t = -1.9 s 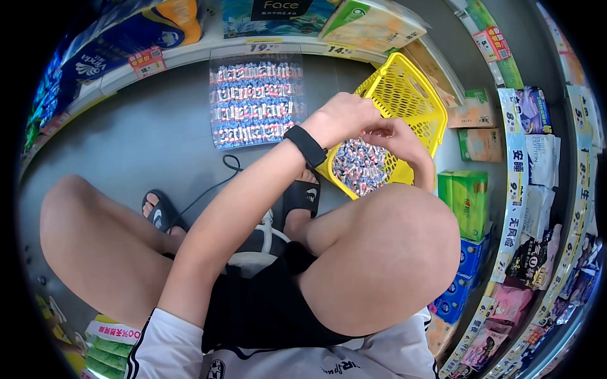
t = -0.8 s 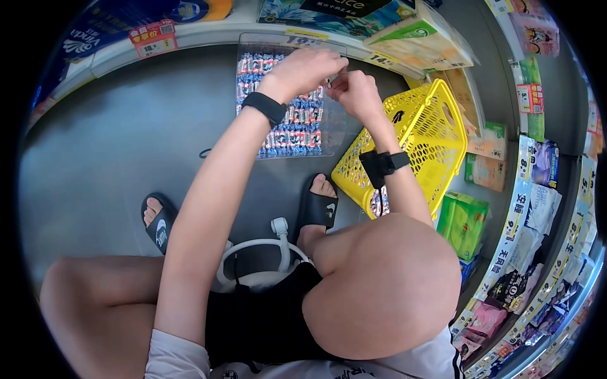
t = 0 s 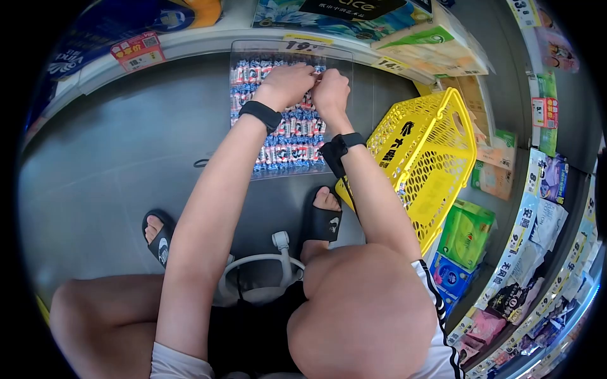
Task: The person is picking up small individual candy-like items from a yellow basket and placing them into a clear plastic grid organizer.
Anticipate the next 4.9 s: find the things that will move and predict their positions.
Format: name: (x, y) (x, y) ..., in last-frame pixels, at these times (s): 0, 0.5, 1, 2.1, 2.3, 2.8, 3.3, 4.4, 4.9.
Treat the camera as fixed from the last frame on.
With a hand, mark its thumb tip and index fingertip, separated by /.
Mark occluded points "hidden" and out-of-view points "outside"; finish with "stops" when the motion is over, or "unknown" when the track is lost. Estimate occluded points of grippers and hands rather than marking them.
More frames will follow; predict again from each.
left hand: (294, 85)/(313, 74) (294, 87)/(307, 80) (293, 90)/(310, 77) (387, 149)/(402, 150) (414, 189)/(425, 189) (390, 198)/(392, 192) (390, 202)/(391, 203) (390, 201)/(386, 196) (397, 209)/(396, 206)
right hand: (319, 78)/(321, 79) (308, 82)/(311, 71) (314, 85)/(315, 71) (419, 175)/(413, 166) (432, 195)/(426, 188) (407, 210)/(393, 197) (401, 219)/(387, 211) (405, 225)/(388, 207) (420, 236)/(399, 214)

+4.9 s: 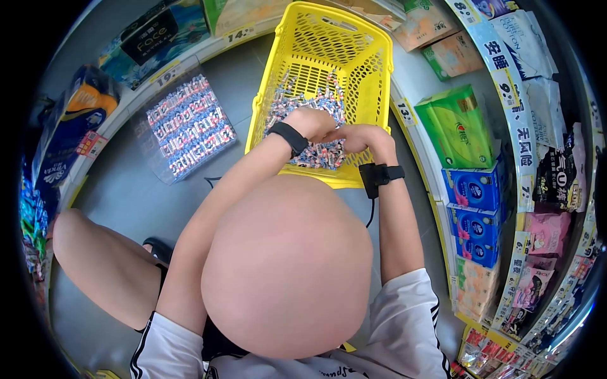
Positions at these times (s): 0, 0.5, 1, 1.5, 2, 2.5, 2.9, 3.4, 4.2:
small blue, white and red wrapped candy: (338, 128) (322, 109) (277, 105) (191, 93) (180, 90) (193, 84) stops
left hand: (316, 136)/(317, 135) (301, 124)/(305, 121) (260, 117)/(267, 107) (188, 94)/(186, 83) (173, 93)/(175, 89) (186, 92)/(188, 75) (187, 94)/(190, 80) (188, 100)/(193, 83) (183, 106)/(189, 85)
right hand: (361, 150)/(325, 140) (330, 144)/(304, 134) (282, 118)/(275, 115) (196, 95)/(195, 83) (181, 97)/(184, 87) (187, 92)/(192, 87) (190, 83)/(194, 86) (192, 96)/(192, 87) (191, 99)/(190, 84)

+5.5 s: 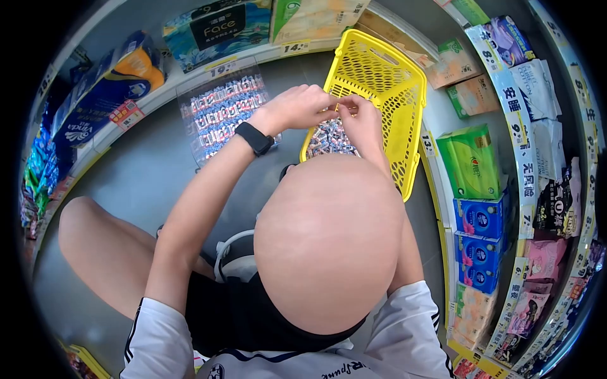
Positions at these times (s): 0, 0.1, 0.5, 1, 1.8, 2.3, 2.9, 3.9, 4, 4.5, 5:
small blue, white and red wrapped candy: hidden hidden hidden hidden hidden hidden (366, 143) (296, 102) (286, 97) (230, 100) (237, 85)
left hand: (332, 110)/(327, 106) (340, 112)/(333, 110) (348, 130)/(342, 132) (342, 141)/(340, 138) (341, 136)/(340, 132) (343, 143)/(343, 138) (349, 152)/(350, 140) (299, 104)/(294, 92) (281, 100)/(274, 89) (228, 107)/(224, 94) (224, 91)/(229, 69)
right hand: (342, 106)/(341, 100) (353, 110)/(351, 106) (362, 137)/(355, 130) (361, 152)/(344, 142) (360, 152)/(341, 145) (372, 156)/(346, 146) (372, 154)/(363, 150) (304, 98)/(305, 95) (287, 94)/(288, 90) (235, 107)/(237, 100) (235, 88)/(240, 88)

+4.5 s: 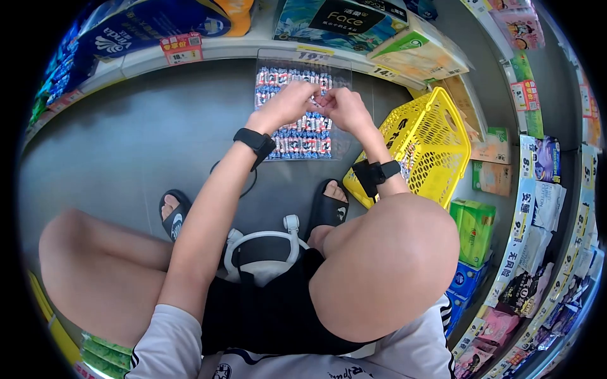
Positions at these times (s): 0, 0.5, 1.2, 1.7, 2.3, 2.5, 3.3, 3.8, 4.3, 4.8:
small blue, white and red wrapped candy: (320, 99) (323, 82) (324, 78) (326, 78) (327, 78) hidden hidden hidden hidden hidden
left hand: (315, 105)/(317, 90) (306, 80)/(323, 61) (307, 90)/(319, 82) (307, 90)/(324, 80) (303, 93)/(320, 82) (310, 91)/(330, 77) (403, 150)/(409, 148) (402, 173)/(404, 176) (394, 171)/(389, 164) (393, 174)/(387, 165)
right hand: (320, 108)/(324, 101) (320, 85)/(323, 86) (326, 84)/(325, 85) (323, 90)/(327, 87) (323, 90)/(327, 88) (329, 86)/(333, 85) (414, 154)/(411, 154) (407, 186)/(402, 176) (403, 189)/(392, 176) (397, 185)/(392, 179)

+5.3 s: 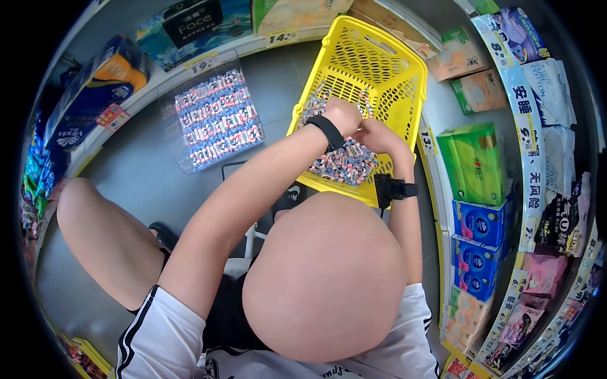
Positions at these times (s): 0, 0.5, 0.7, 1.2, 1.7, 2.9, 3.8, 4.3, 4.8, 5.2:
small blue, white and red wrapped candy: hidden hidden (250, 83) (185, 99) (175, 104) (177, 114) (173, 118) (173, 118) hidden hidden
left hand: (350, 122)/(344, 122) (295, 94)/(297, 91) (253, 90)/(245, 86) (193, 100)/(184, 100) (189, 118)/(174, 104) (205, 127)/(180, 120) (205, 129)/(182, 121) (215, 124)/(210, 116) (278, 112)/(278, 107) (323, 125)/(329, 125)
right hand: (356, 135)/(351, 127) (306, 91)/(310, 93) (257, 83)/(268, 81) (195, 96)/(203, 85) (184, 99)/(190, 90) (182, 116)/(179, 111) (182, 107)/(181, 105) (195, 99)/(198, 95) (288, 86)/(285, 81) (342, 129)/(341, 122)

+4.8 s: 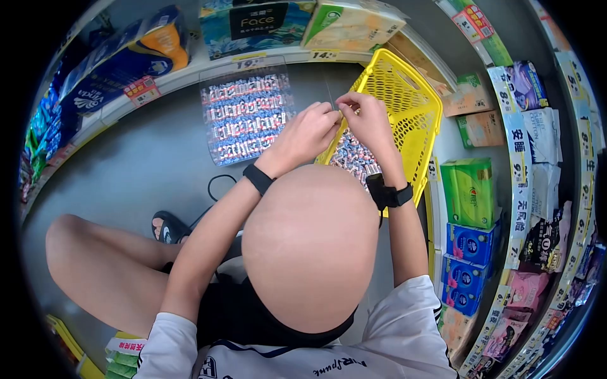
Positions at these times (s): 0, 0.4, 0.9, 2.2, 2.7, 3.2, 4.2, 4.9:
small blue, white and red wrapped candy: hidden hidden hidden (374, 160) (374, 152) (374, 139) (240, 102) (222, 101)
left hand: (335, 125)/(334, 120) (358, 143)/(362, 144) (355, 160)/(364, 157) (360, 162)/(363, 164) (374, 154)/(379, 146) (368, 134)/(370, 132) (238, 110)/(235, 108) (241, 120)/(213, 110)
right hand: (345, 104)/(341, 99) (371, 149)/(369, 142) (374, 169)/(365, 160) (371, 168)/(371, 161) (375, 157)/(373, 148) (363, 147)/(367, 135) (240, 99)/(241, 95) (219, 104)/(220, 98)

